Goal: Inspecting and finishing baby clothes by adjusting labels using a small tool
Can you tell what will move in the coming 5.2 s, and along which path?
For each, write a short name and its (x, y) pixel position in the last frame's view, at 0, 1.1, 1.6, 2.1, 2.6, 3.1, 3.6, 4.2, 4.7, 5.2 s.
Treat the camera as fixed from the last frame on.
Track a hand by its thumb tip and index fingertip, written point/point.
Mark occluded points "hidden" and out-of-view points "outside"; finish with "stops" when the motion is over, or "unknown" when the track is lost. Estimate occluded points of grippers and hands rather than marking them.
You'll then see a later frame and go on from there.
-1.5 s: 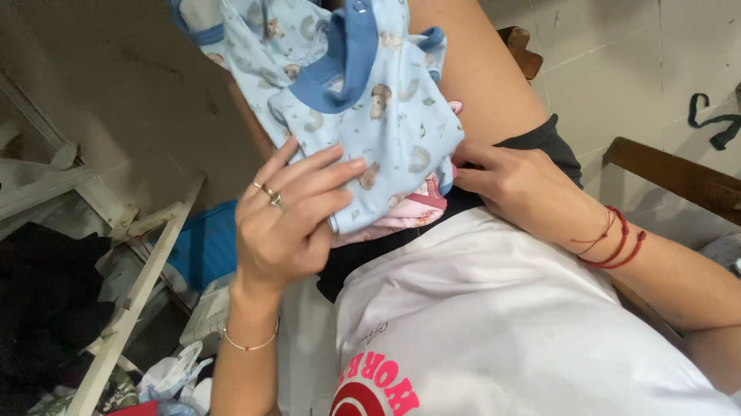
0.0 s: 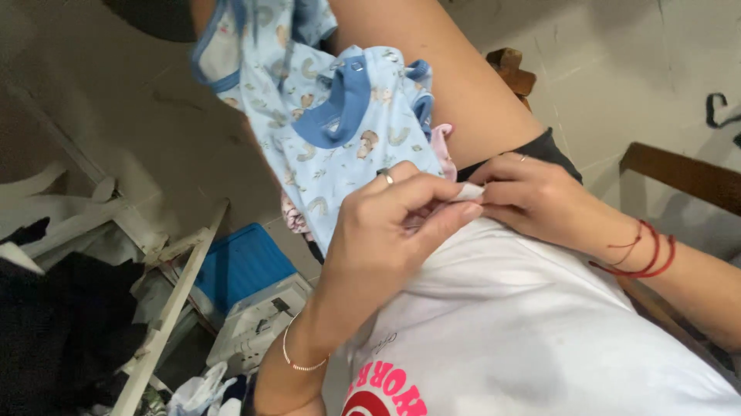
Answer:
small white clothing label: (469, 192) (376, 150) (354, 103) (331, 166) (244, 17) (244, 17) (249, 22) (225, 80) (252, 34) (243, 86)
left hand: (473, 213)/(471, 197) (364, 164)/(359, 168) (334, 113)/(322, 125) (366, 170)/(304, 146) (266, 127)/(247, 133) (192, 77)/(227, 79) (216, 78)/(243, 83) (206, 69)/(227, 59) (217, 74)/(226, 58) (247, 98)/(240, 93)
right hand: (479, 205)/(477, 201) (383, 156)/(386, 143) (384, 77)/(383, 89) (343, 141)/(344, 141) (319, 6)/(323, 8) outside/(238, 3) (254, 10)/(252, 8) (252, 124)/(243, 69) (254, 26)/outside (257, 76)/(253, 72)

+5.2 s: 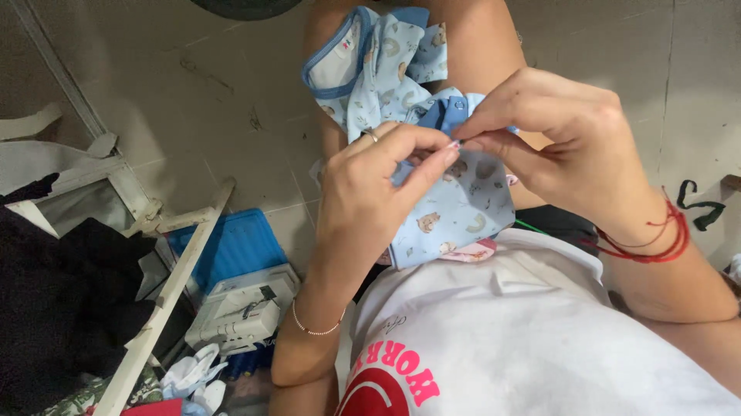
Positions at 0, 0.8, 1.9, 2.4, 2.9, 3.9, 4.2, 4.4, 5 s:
light blue printed baby onesie: (434, 168) (443, 184) (429, 191) (424, 192) (425, 195) (426, 194) (426, 194) (427, 192) (435, 185)
small white clothing label: (454, 144) (535, 166) (422, 177) (415, 175) (419, 167) (405, 178) (402, 175) (406, 175) (432, 170)
left hand: (450, 153)/(446, 147) (462, 321)/(469, 246) (399, 170)/(393, 159) (389, 169)/(383, 154) (410, 173)/(408, 172) (395, 191)/(390, 185) (392, 181)/(393, 172) (394, 182)/(386, 154) (404, 183)/(389, 153)
right hand: (462, 137)/(463, 134) (544, 161)/(547, 160) (432, 170)/(431, 179) (420, 164)/(424, 173) (420, 167)/(420, 158) (412, 174)/(418, 178) (410, 173)/(416, 177) (411, 172)/(417, 176) (457, 143)/(458, 124)

